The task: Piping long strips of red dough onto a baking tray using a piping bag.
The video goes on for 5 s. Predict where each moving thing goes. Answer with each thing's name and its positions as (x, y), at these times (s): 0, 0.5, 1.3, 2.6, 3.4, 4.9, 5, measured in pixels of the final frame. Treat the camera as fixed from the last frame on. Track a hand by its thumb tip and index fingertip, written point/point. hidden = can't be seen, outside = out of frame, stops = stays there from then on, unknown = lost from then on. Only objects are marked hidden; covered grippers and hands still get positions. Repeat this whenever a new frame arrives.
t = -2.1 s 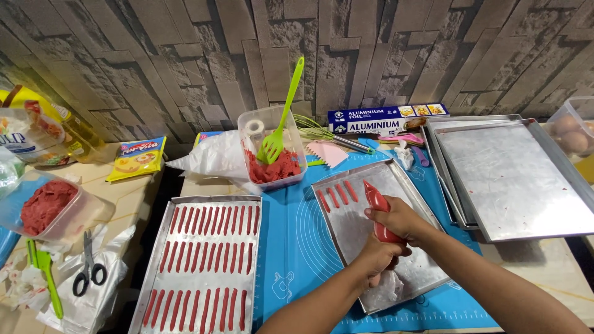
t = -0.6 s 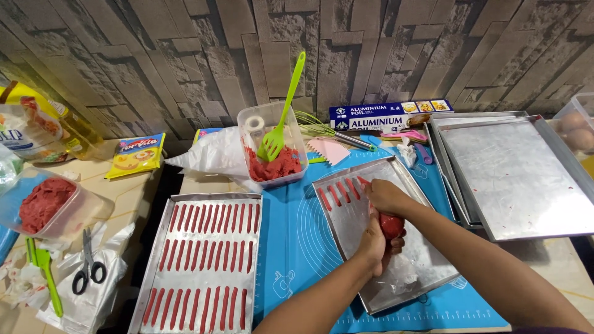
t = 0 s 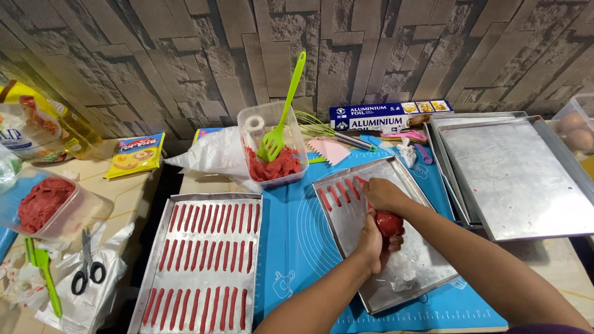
piping bag filled with red dough: (388, 222) (388, 222) (391, 228) (397, 237) (402, 243) (397, 225) (397, 223)
left hand: (373, 207)/(401, 224) (375, 210)/(401, 223) (379, 216)/(403, 231) (387, 225)/(408, 240) (391, 229)/(411, 246) (392, 214)/(395, 223) (392, 211)/(395, 220)
right hand: (362, 183)/(369, 195) (363, 184)/(368, 195) (364, 188)/(368, 198) (370, 196)/(371, 203) (372, 203)/(373, 211) (381, 195)/(380, 198) (378, 187)/(379, 196)

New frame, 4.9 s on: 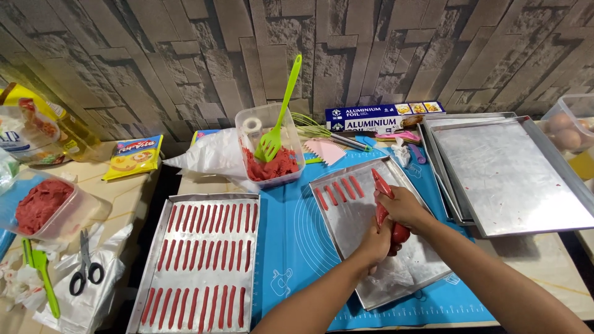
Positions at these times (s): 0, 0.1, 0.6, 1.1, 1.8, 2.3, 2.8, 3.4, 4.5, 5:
piping bag filled with red dough: (394, 224) (393, 222) (392, 218) (390, 218) (391, 219) (393, 222) (395, 226) (397, 229) (400, 235) (401, 237)
left hand: (389, 213)/(391, 222) (389, 210)/(391, 219) (384, 209)/(394, 217) (379, 212)/(394, 219) (381, 212)/(395, 221) (382, 215)/(397, 225) (385, 218)/(398, 230) (387, 219)/(401, 231) (387, 226)/(395, 232) (388, 228)/(405, 242)
right hand: (378, 195)/(377, 197) (374, 186)/(375, 195) (370, 177)/(376, 189) (368, 182)/(375, 192) (368, 183)/(375, 191) (371, 186)/(377, 193) (372, 188)/(377, 197) (374, 189)/(378, 197) (373, 193)/(378, 204) (374, 196)/(378, 206)

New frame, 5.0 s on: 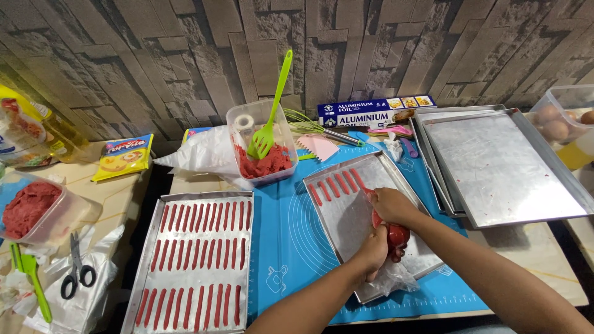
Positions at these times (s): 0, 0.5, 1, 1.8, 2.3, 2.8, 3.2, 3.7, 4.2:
piping bag filled with red dough: (396, 233) (397, 236) (394, 215) (389, 212) (394, 212) (390, 206) stops
left hand: (383, 224)/(400, 238) (387, 227)/(405, 242) (397, 220)/(392, 203) (388, 219)/(385, 218) (395, 213)/(393, 221) (396, 211)/(396, 214) (397, 218)/(395, 228) (390, 221)/(397, 228) (389, 221)/(398, 233)
right hand: (368, 192)/(372, 202) (371, 196)/(376, 207) (373, 205)/(385, 189) (377, 193)/(378, 202) (377, 177)/(378, 191) (371, 170)/(378, 182) (372, 169)/(379, 180) (369, 172)/(378, 182) (370, 174)/(378, 183)

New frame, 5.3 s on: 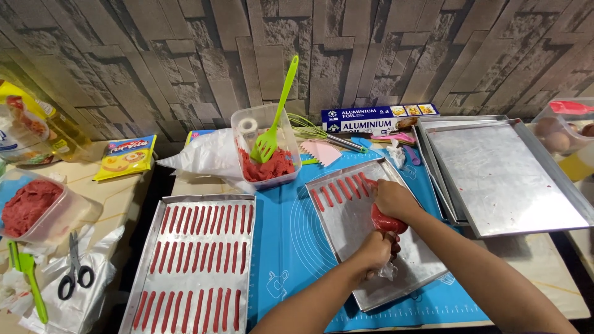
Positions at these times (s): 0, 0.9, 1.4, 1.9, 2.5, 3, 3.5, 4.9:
piping bag filled with red dough: (387, 219) (391, 225) (394, 229) (395, 231) (400, 231) (389, 208) stops
left hand: (392, 232)/(400, 242) (394, 241)/(403, 248) (399, 243)/(406, 253) (398, 249)/(409, 254) (402, 250)/(410, 259) (389, 221)/(397, 232) (389, 219)/(395, 232) (391, 223)/(395, 237)
right hand: (374, 190)/(379, 192) (376, 191)/(380, 197) (378, 193)/(383, 200) (379, 195)/(383, 202) (385, 196)/(390, 207) (383, 174)/(382, 185) (377, 171)/(383, 182) (378, 179)/(383, 185)

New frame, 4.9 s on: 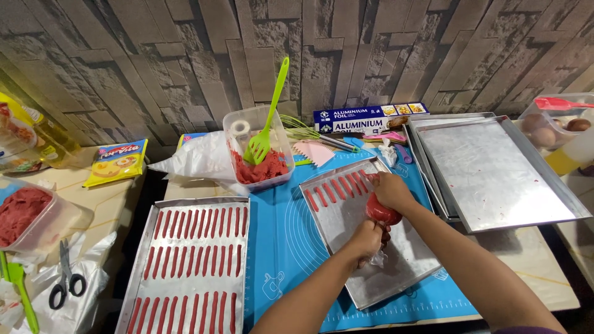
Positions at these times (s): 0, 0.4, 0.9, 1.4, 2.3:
piping bag filled with red dough: (381, 210) (383, 212) (385, 215) (387, 219) (390, 223)
left hand: (385, 223)/(389, 236) (386, 227)/(391, 242) (391, 231)/(393, 246) (396, 233)/(395, 248) (389, 238)/(397, 248)
right hand: (371, 179)/(376, 185) (373, 181)/(377, 187) (376, 184)/(379, 188) (377, 186)/(382, 188) (383, 189)/(384, 199)

